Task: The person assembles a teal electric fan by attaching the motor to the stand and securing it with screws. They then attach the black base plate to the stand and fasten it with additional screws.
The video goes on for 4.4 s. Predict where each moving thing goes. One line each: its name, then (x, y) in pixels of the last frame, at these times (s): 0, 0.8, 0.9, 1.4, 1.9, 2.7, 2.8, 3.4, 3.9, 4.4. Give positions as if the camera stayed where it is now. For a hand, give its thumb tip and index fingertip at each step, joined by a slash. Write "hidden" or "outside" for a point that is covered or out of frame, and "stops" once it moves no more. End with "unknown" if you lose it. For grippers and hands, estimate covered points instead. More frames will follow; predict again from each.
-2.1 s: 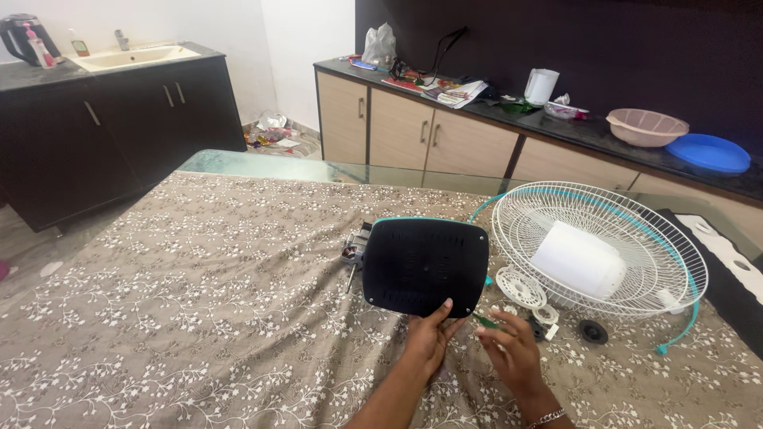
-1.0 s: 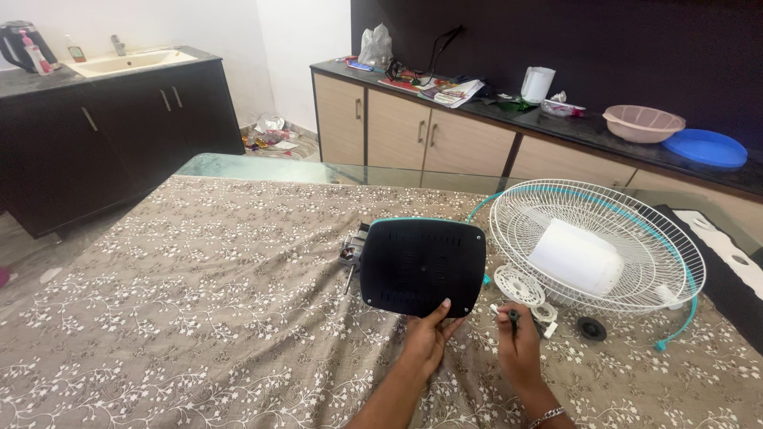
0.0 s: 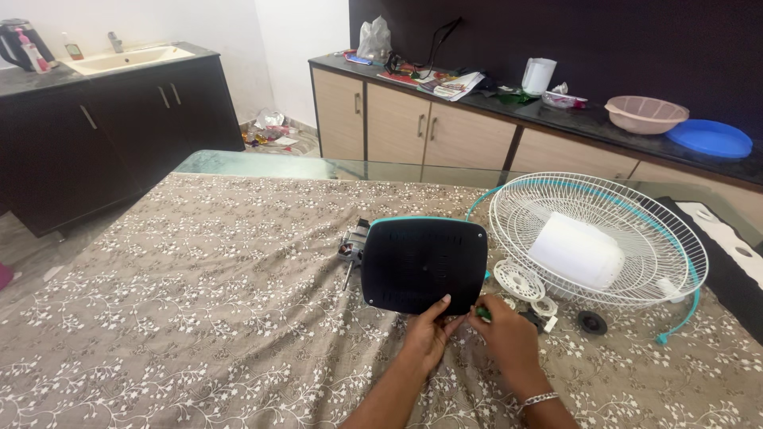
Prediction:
teal fan stand with black base plate and motor: (422, 266) (423, 264) (424, 263) (433, 251) (428, 260) (430, 248) (431, 245) (437, 250) stops
green-handled screwdriver: (482, 312) (515, 331) (519, 318) (493, 305) (494, 299) (434, 313) (438, 313) (436, 323) stops
left hand: (448, 298)/(443, 289) (447, 299)/(443, 292) (449, 299)/(446, 293) (398, 279)/(435, 279) (387, 272)/(383, 266) (384, 273)/(395, 265) (382, 275)/(393, 267) (396, 276)/(400, 267) stops
right hand: (468, 316)/(479, 311) (506, 343)/(496, 329) (503, 325)/(502, 313) (474, 297)/(479, 296) (476, 292)/(479, 299) (422, 313)/(419, 303) (423, 317)/(422, 304) (419, 327)/(425, 317) stops

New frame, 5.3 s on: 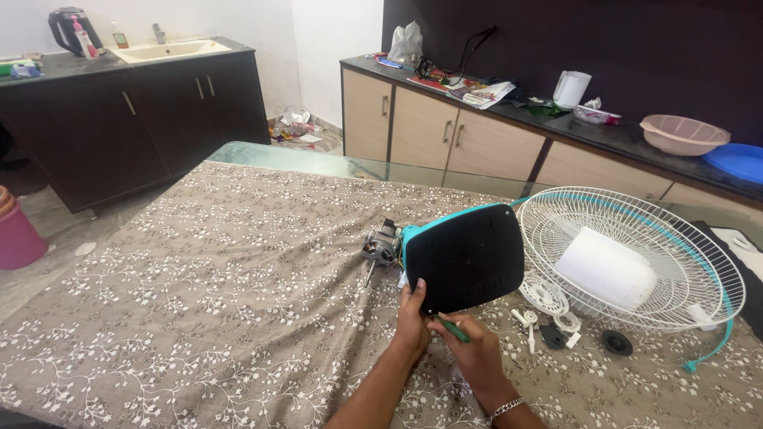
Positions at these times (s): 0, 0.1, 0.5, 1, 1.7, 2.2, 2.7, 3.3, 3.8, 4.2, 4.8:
green-handled screwdriver: (452, 329) (447, 325) (438, 321) (438, 329) (434, 332) (428, 324) (428, 333) (427, 320) stops
left hand: (419, 280)/(423, 273) (419, 280)/(424, 274) (413, 278)/(417, 272) (406, 276)/(408, 269) (412, 277)/(417, 274) (412, 277)/(410, 276) stops
right hand: (433, 329)/(454, 316) (431, 329)/(452, 317) (432, 334)/(436, 314) (428, 336)/(438, 321) (430, 334)/(438, 326) (426, 338)/(424, 323) (420, 349)/(412, 333) (431, 339)/(424, 323) (431, 340)/(425, 321) (438, 340)/(426, 324) (424, 350)/(416, 339)

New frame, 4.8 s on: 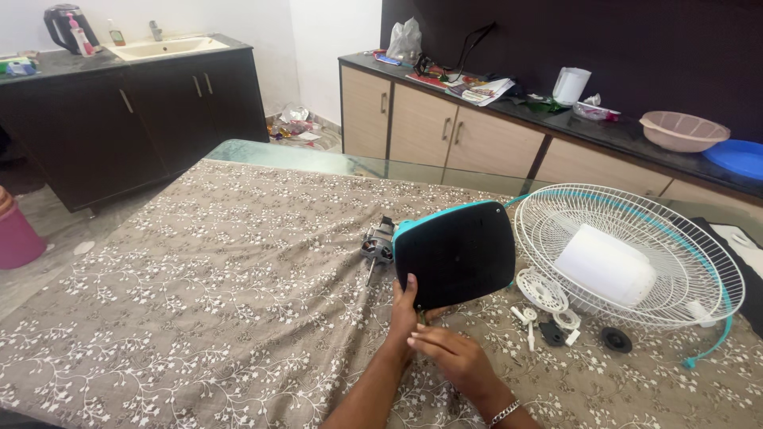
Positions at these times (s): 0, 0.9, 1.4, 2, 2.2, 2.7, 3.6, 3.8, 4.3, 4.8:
right hand: (423, 348)/(415, 338) (440, 333)/(431, 319) (444, 327)/(442, 308) (445, 327)/(441, 308) (443, 327)/(440, 309) (434, 336)/(433, 315) (429, 341)/(423, 321) (436, 348)/(421, 335) (439, 346)/(423, 333) (433, 349)/(418, 336)

